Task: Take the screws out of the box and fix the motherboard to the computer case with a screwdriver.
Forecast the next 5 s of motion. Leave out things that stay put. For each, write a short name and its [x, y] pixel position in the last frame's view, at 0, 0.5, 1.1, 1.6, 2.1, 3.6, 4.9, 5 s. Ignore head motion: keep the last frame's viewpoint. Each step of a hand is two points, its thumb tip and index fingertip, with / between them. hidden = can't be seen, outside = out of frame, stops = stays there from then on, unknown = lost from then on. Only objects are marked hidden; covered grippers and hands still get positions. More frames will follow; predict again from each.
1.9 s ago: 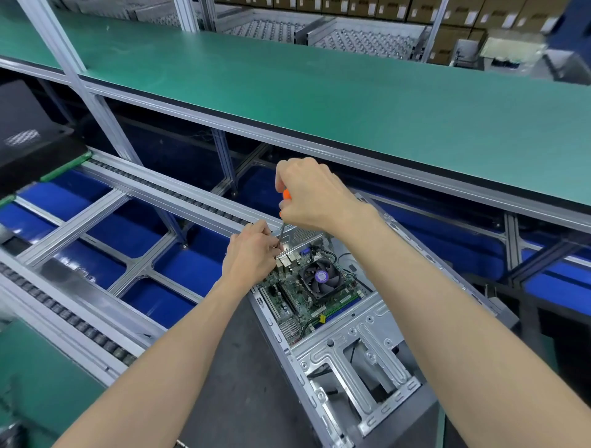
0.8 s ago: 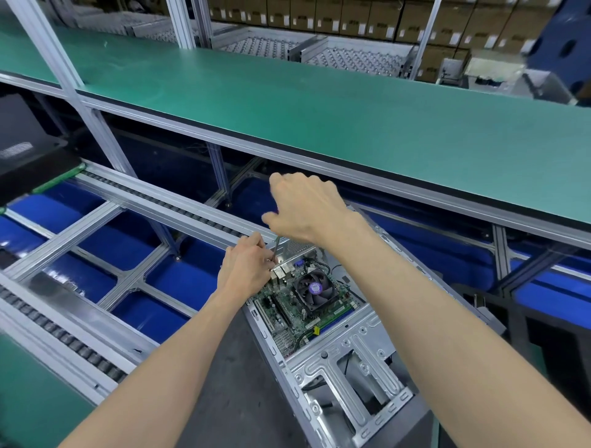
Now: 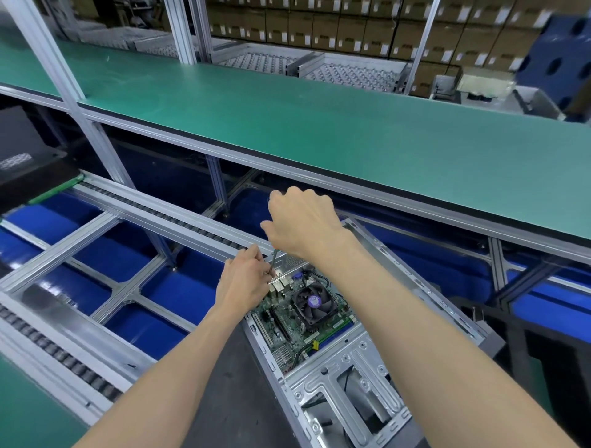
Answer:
left hand: [263, 275]/[268, 281] [263, 274]/[269, 280] [261, 275]/[265, 282] [262, 275]/[269, 279] [261, 277]/[266, 279] [273, 275]/[272, 279] stops
right hand: [266, 216]/[277, 209] [267, 227]/[273, 211] [268, 220]/[276, 210] [275, 214]/[289, 216] [269, 216]/[282, 213] [265, 222]/[273, 212] [278, 221]/[285, 213] [278, 223]/[282, 215]

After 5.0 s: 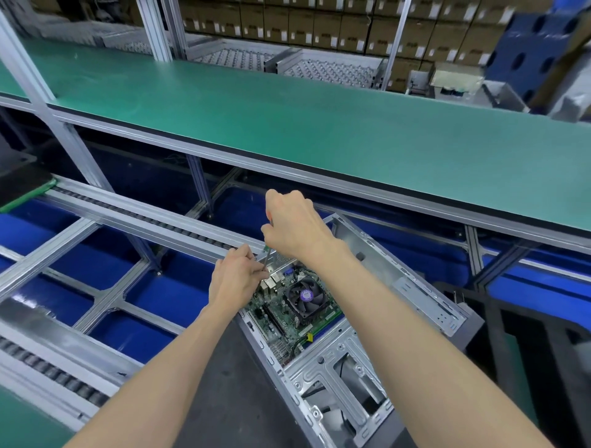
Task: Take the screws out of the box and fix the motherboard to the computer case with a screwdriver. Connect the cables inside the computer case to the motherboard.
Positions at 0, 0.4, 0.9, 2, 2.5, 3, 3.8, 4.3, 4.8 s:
orange-handled screwdriver: [267, 248] [275, 229] [280, 224] [478, 421] [422, 431] [442, 440] [438, 420] stops
open metal computer case: [336, 335] [336, 335] [336, 335] [325, 322] [325, 324] [324, 325] [326, 323] [315, 314] [296, 317]
left hand: [268, 270]/[263, 276] [263, 263]/[262, 275] [275, 271]/[262, 283] [389, 338]/[393, 310] [381, 332]/[386, 309] [379, 325]/[383, 308] [376, 323]/[372, 324] [357, 295]/[353, 300] [330, 273]/[325, 277]
right hand: [270, 221]/[274, 212] [263, 229]/[278, 224] [274, 222]/[275, 236] [487, 408]/[481, 417] [428, 428]/[431, 426] [446, 430]/[447, 420] [442, 324]/[456, 350] [393, 305]/[418, 289] [359, 292]/[381, 254]

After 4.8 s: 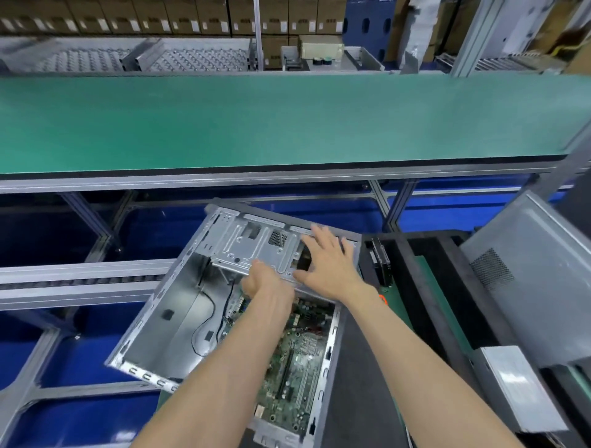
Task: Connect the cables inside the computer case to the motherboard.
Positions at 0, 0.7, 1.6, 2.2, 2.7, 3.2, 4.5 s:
open metal computer case: [245, 319] [262, 327] stops
black cable with yellow connector: [285, 328] [285, 328] [306, 320] [320, 314] [319, 319] [311, 299] [315, 294]
left hand: [263, 265]/[260, 270] [240, 273]/[233, 279] [299, 321]/[301, 321] [312, 344]/[314, 331] [310, 341]/[312, 332] [310, 309]/[309, 307] [314, 307]/[318, 298]
right hand: [294, 272]/[302, 231] [322, 274]/[290, 255] [317, 336]/[316, 335] [321, 314]/[320, 325] [327, 318]/[319, 327] [312, 348]/[311, 355] [310, 347]/[311, 343]

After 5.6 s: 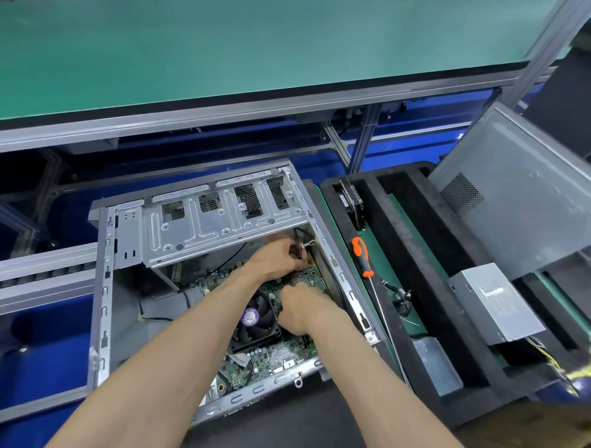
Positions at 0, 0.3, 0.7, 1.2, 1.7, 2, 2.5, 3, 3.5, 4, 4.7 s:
left hand: [306, 264]/[303, 258] [306, 268]/[302, 259] [307, 264]/[303, 260] [307, 264]/[304, 260] [306, 257]/[308, 254] [309, 253]/[299, 254] [306, 260]/[306, 260] [306, 254]/[304, 253] [308, 249]/[296, 242] [306, 245]/[295, 243] [307, 250]/[297, 238]

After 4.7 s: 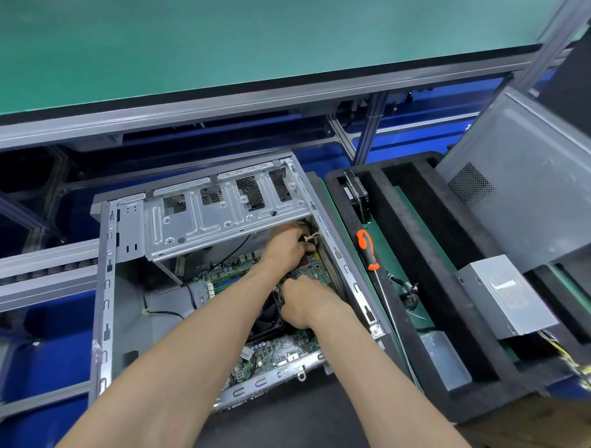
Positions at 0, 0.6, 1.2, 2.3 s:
black cable with yellow connector: [308, 239] [308, 239] [307, 240] [320, 267]
left hand: [311, 243]/[301, 231] [311, 242]/[302, 236] [315, 241]/[305, 233] [323, 256]/[318, 265]

